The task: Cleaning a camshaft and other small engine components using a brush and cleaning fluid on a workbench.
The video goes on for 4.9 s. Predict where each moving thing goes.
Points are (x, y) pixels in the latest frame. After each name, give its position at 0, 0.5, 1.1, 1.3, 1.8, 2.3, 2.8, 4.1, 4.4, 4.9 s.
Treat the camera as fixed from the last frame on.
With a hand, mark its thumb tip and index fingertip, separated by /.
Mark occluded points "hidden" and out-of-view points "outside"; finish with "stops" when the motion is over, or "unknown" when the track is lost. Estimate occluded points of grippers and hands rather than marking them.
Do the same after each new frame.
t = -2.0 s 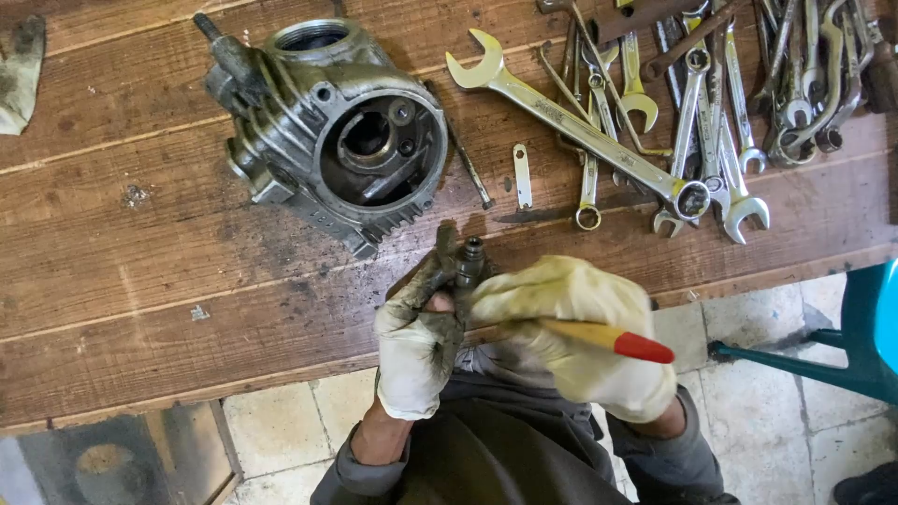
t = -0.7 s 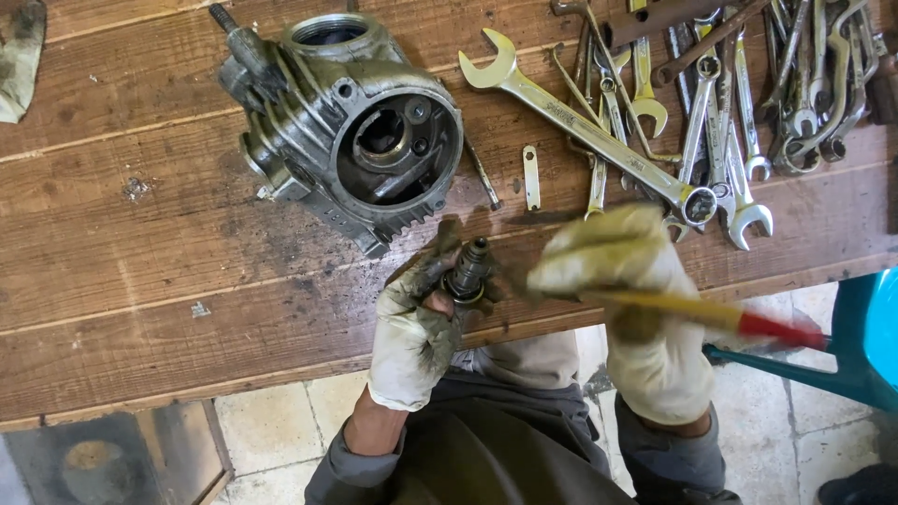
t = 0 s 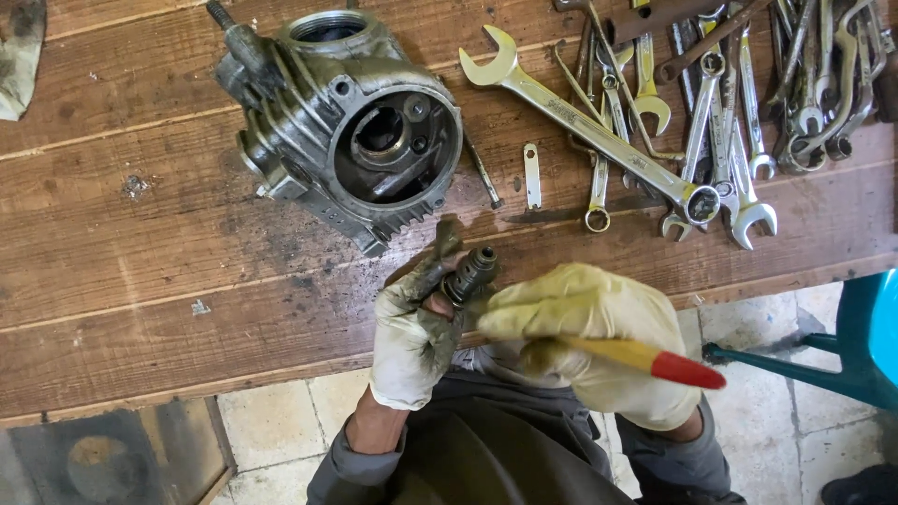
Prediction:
small steel camshaft: (469, 278) (468, 277) (467, 276) (465, 274) (460, 267) (468, 264) (465, 263) (454, 261) (452, 262) (454, 270)
wooden brush with red tip: (596, 348) (593, 337) (571, 330) (563, 334) (523, 322) (560, 342) (595, 346) (579, 290) (602, 296) (593, 300)
left hand: (463, 304)/(459, 255) (460, 304)/(452, 257) (457, 302)/(452, 259) (455, 298)/(447, 256) (473, 305)/(448, 248) (460, 295)/(447, 243) (456, 317)/(450, 233) (450, 278)/(442, 228) (462, 285)/(453, 222) (448, 288)/(453, 219)
right hand: (525, 343)/(484, 323) (515, 321)/(491, 308) (505, 315)/(487, 305) (491, 323)/(477, 308) (469, 306)/(462, 288) (477, 332)/(449, 302) (500, 344)/(473, 314) (515, 250)/(497, 251) (526, 277)/(541, 257) (508, 289)/(501, 254)

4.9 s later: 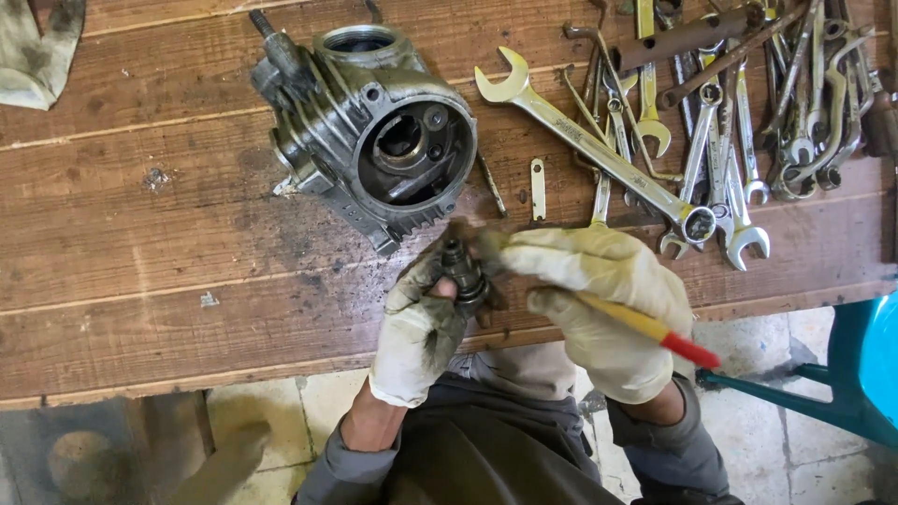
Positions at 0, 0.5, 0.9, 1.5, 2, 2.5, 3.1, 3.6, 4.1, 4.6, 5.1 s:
small steel camshaft: (463, 272) (470, 276) (478, 276) (468, 284) (465, 285) (455, 283) (449, 273) (445, 274) (445, 271) (451, 272) (431, 273)
wooden brush with red tip: (596, 303) (583, 318) (605, 295) (617, 283) (607, 308) (596, 289) (569, 361) (589, 298) (580, 189) (568, 145) (568, 174)
left hand: (456, 289)/(464, 225) (466, 311)/(459, 257) (477, 315)/(466, 251) (475, 302)/(474, 246) (461, 306)/(483, 234) (443, 312)/(470, 230) (435, 279)/(455, 260) (428, 263)/(450, 250) (441, 287)/(460, 237) (459, 286)/(460, 241) (453, 285)/(441, 248)
right hand: (516, 289)/(511, 256) (522, 308)/(483, 284) (519, 253)/(505, 263) (528, 270)/(515, 245) (539, 301)/(518, 293) (541, 290)/(544, 255) (511, 351)/(494, 332) (520, 296)/(530, 285) (555, 216)/(582, 204) (552, 172)/(592, 114) unknown

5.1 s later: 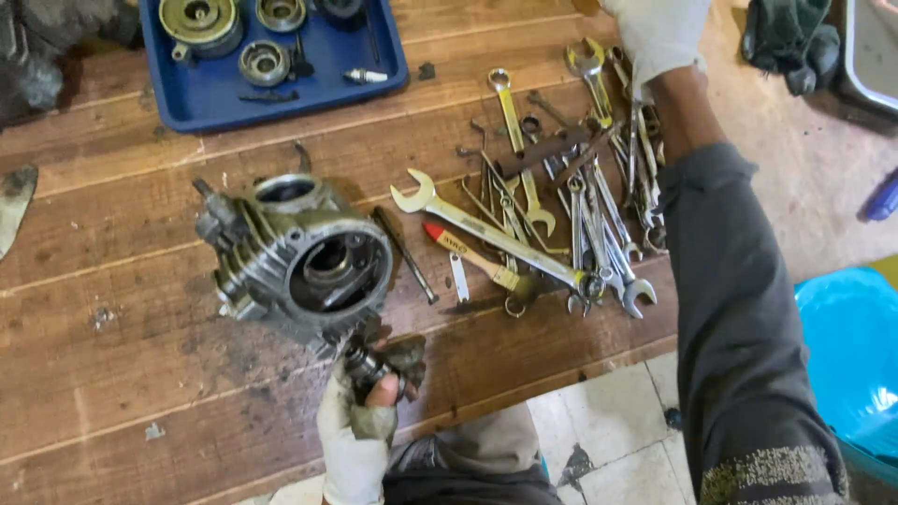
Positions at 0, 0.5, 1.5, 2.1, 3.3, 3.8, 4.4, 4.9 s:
small steel camshaft: (372, 368) (366, 363) (355, 431) (383, 429) (361, 423) (365, 428) (367, 438) (377, 436)
oil bottle with yellow flip cap: hidden outside (402, 412) (419, 415) (402, 396) (411, 394) stops
left hand: (392, 376)/(380, 342) (386, 369)/(378, 351) (396, 436)/(359, 375) (415, 422)/(388, 385) (402, 431)/(357, 370) (417, 431)/(378, 374) (407, 442)/(368, 381) (415, 429)/(378, 371)

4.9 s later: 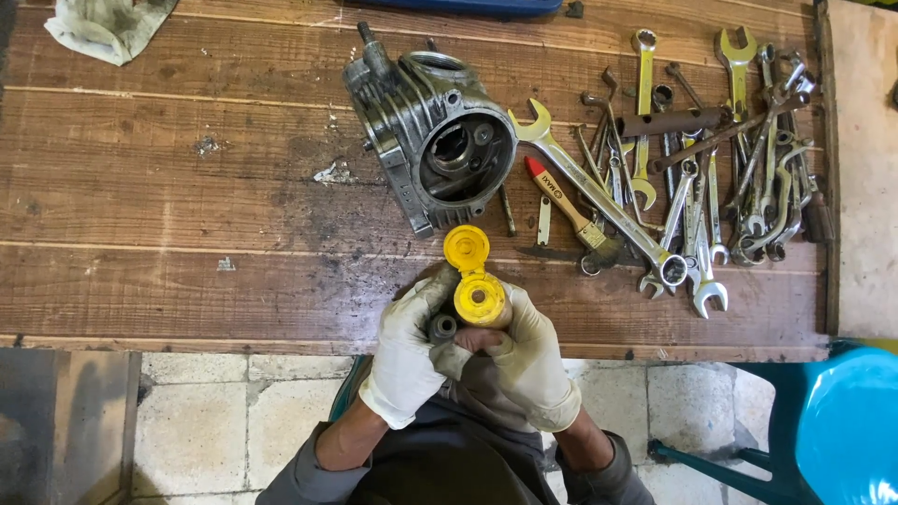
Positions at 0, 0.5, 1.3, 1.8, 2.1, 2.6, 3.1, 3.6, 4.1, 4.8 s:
small steel camshaft: (443, 328) (455, 330) (444, 332) (439, 323) (429, 321) (440, 324) (432, 327) (427, 328) (355, 390) (535, 443)
oil bottle with yellow flip cap: (481, 302) (488, 297) (474, 294) (471, 289) (464, 289) (469, 287) (463, 299) stops
left hand: (483, 332)/(459, 271) (491, 336)/(463, 261) (491, 326)/(453, 255) (478, 329)/(451, 255) (472, 317)/(445, 250) (463, 315)/(450, 252) (450, 318)/(443, 257) (461, 322)/(431, 258) (356, 314)/(403, 303) (571, 397)/(565, 396)
right hand: (448, 348)/(476, 283) (470, 340)/(481, 303) (470, 325)/(484, 280) (496, 318)/(499, 264) (512, 297)/(525, 251) (518, 298)/(500, 257) (559, 299)/(543, 217) (592, 281)/(566, 241) (614, 261)/(583, 196) (620, 253)/(623, 193)

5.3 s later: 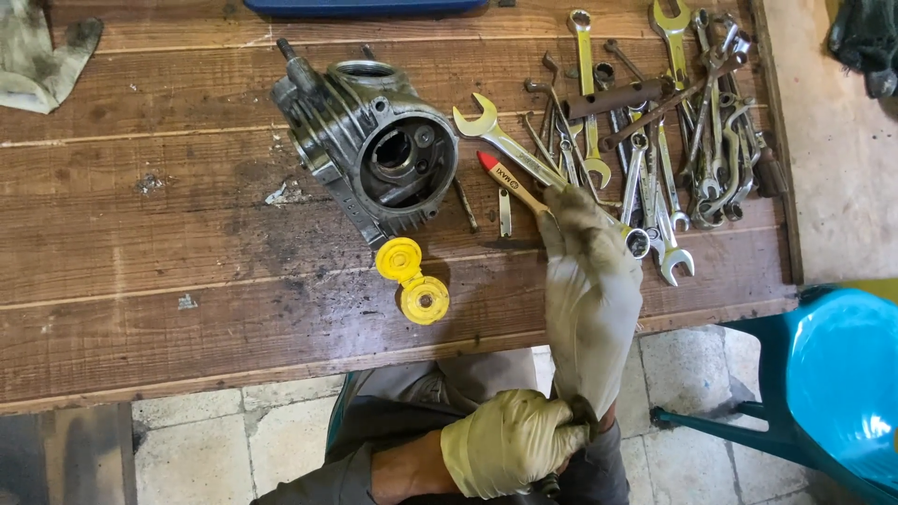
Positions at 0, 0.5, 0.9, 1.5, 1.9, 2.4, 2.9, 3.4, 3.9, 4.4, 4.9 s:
small steel camshaft: (540, 488) (498, 366) (509, 359) (475, 347) (483, 342) (485, 337) (489, 345) (518, 387) (522, 393) (529, 401) (529, 373)
left hand: (587, 439)/(616, 423) (545, 365)/(538, 363) (542, 388)/(523, 393) (503, 339)/(513, 316) (529, 324)/(527, 306) (534, 317)/(528, 328) (540, 321)/(531, 348) (568, 381)/(564, 324) (575, 376)/(579, 340) (574, 370)/(581, 340) (580, 389)/(573, 397)
right hand: (593, 235)/(575, 194) (709, 311)/(647, 217) (727, 377)/(656, 269) (694, 347)/(659, 229) (691, 355)/(659, 250) (639, 355)/(584, 285) (647, 352)/(600, 271) (616, 317)/(573, 245) (601, 308)/(599, 233) (681, 331)/(630, 245) (744, 380)/(677, 389)

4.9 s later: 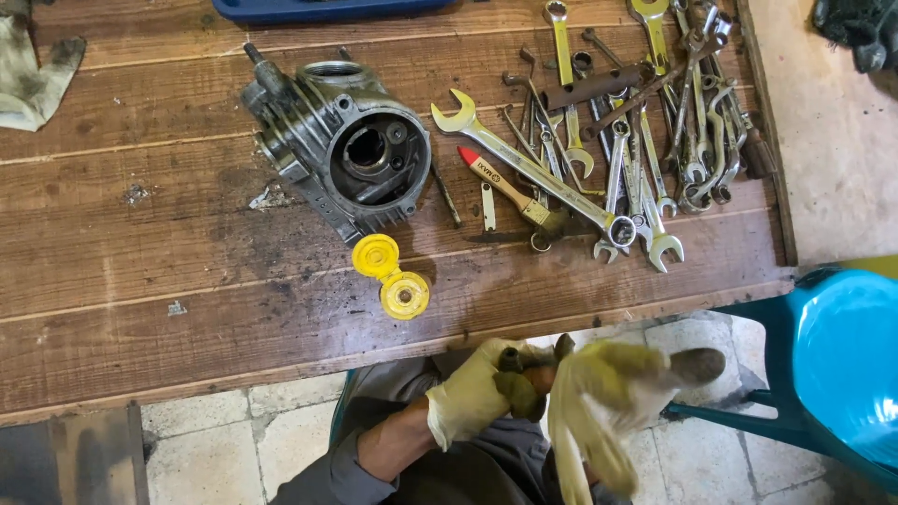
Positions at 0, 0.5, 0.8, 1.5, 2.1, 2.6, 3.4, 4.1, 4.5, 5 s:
small steel camshaft: (514, 363) (523, 375) (511, 378) (488, 383) (356, 342) (357, 325) (384, 343) (402, 326) (394, 322) (394, 321)
oil bottle with yellow flip cap: (406, 293) (406, 293) (406, 293) (406, 293) (406, 292) (408, 289) (473, 326) (491, 262) stops
left hand: (564, 377)/(558, 385) (540, 409)/(525, 416) (597, 395)/(553, 397) (513, 395)/(520, 352) (407, 328)/(372, 275) (404, 319)/(376, 264) (426, 338)/(425, 294) (438, 320)/(430, 280) stops
right hand: (722, 359)/(646, 368) (694, 375)/(638, 421) (699, 424)/(594, 341) (538, 387)/(505, 360) (410, 326)/(416, 257) (399, 318)/(402, 268) (460, 356)/(454, 311) (495, 274)/(511, 228) (484, 274)/(507, 221) (487, 269)/(508, 236)

